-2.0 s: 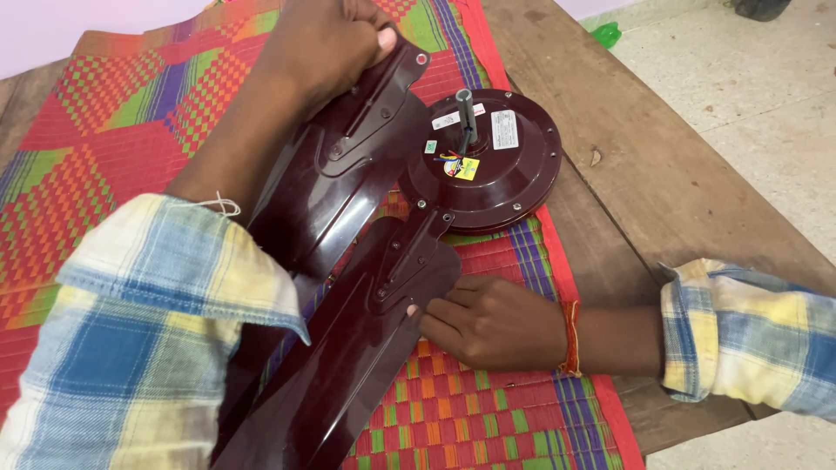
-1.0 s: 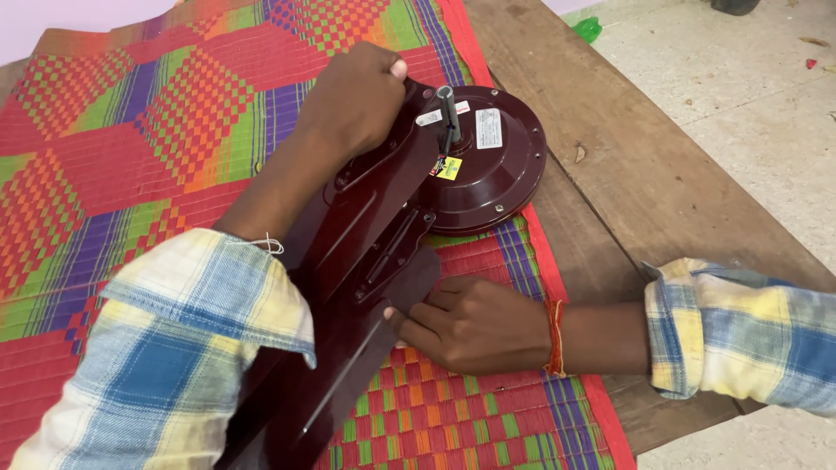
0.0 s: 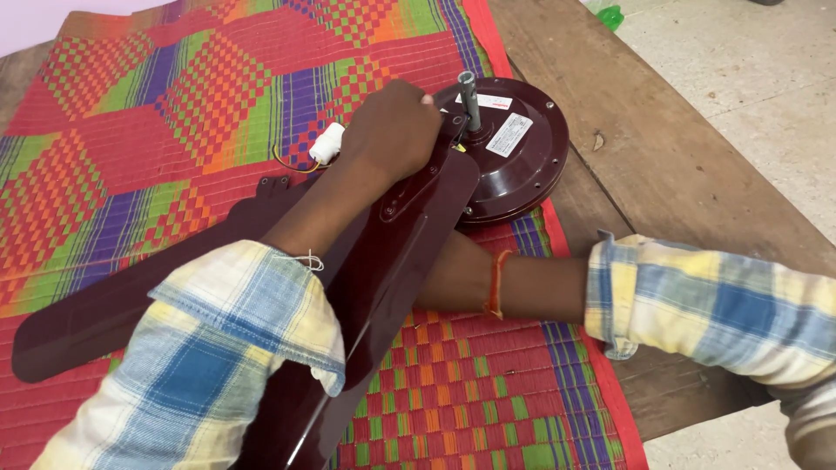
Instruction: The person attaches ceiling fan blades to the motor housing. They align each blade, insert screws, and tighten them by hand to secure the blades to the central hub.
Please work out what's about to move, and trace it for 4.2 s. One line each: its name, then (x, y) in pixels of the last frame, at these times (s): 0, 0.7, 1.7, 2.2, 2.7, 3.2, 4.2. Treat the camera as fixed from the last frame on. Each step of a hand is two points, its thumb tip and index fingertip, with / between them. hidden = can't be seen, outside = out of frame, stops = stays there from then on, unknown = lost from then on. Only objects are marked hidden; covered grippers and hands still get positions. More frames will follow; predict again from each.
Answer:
maroon fan blade: (366, 307) (380, 342) (371, 371) (347, 388) (347, 404) (344, 425) (262, 370)
maroon fan blade: (150, 290) (164, 284) (352, 53) (399, 63) stops
round maroon fan motor housing: (490, 149) (487, 141) (485, 163) (484, 168) (480, 168) stops
left hand: (429, 99)/(417, 113) (417, 127)/(407, 145) (395, 167)/(396, 184) (389, 195)/(395, 196) (432, 247)/(356, 186) (435, 326)/(378, 209) (415, 346)/(392, 214)
right hand: (396, 288)/(382, 276) (556, 90)/(546, 71) (515, 237)/(546, 194) (504, 263)/(533, 208) stops

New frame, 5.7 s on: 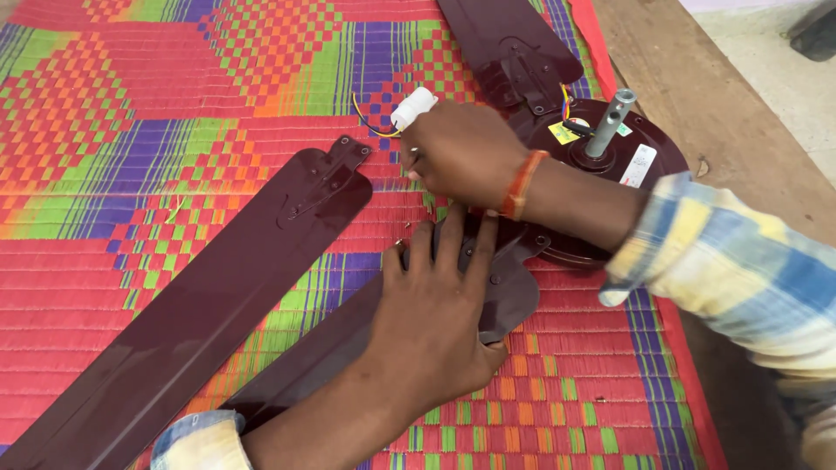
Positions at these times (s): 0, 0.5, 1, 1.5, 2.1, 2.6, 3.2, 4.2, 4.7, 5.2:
maroon fan blade: (320, 359) (334, 356) (322, 362) (327, 349) (308, 338) (337, 384) (322, 365) (344, 362) (278, 349) (279, 342)
small metal screw: (413, 157) (515, 206) (516, 213) (515, 207) stops
left hand: (496, 349)/(484, 206) (491, 352)/(488, 210) (481, 364)/(477, 218) (493, 356)/(494, 206) (486, 346)/(481, 193) (467, 343)/(470, 202) (472, 334)/(472, 201) (449, 340)/(478, 201) (458, 339)/(477, 203) (465, 337)/(481, 199)
right hand: (420, 171)/(415, 168) (547, 199)/(528, 197) (552, 201)/(528, 198) (554, 201)/(531, 202) (565, 201)/(520, 195) (560, 198)/(523, 202) (556, 203)/(522, 202) (568, 205)/(526, 211) (555, 208)/(529, 206) (542, 208)/(523, 201)

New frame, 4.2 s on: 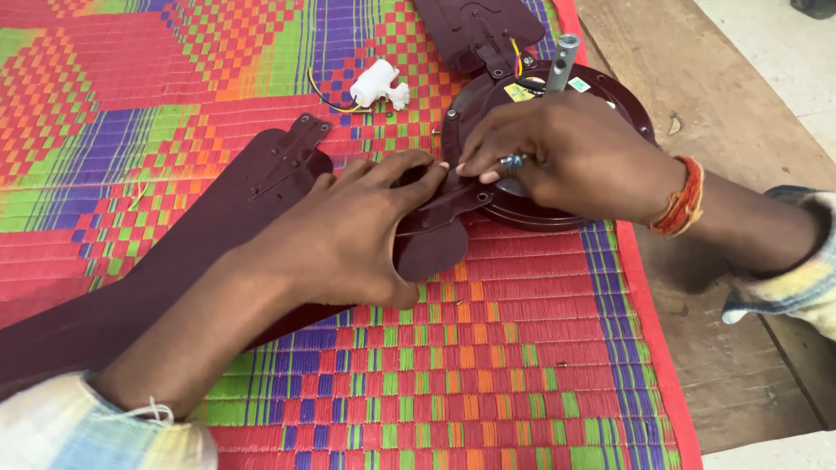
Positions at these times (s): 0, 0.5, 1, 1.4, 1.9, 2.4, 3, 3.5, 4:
maroon fan blade: (287, 324) (216, 311) (216, 304) (222, 300) (225, 305) (228, 304) (265, 297) stops
left hand: (403, 303)/(430, 163) (413, 303)/(430, 164) (420, 301)/(432, 160) (417, 304)/(433, 160) (425, 304)/(436, 161) (483, 255)/(438, 146) (523, 177)/(483, 119) (463, 131)/(470, 224) (472, 143)/(477, 232)
right hand: (517, 161)/(474, 169) (505, 164)/(478, 164) (490, 165)/(471, 159) (493, 138)/(498, 124) (476, 169)/(492, 147) (537, 205)/(479, 130) (558, 164)/(537, 118) (654, 111)/(594, 221) (607, 152)/(566, 248)

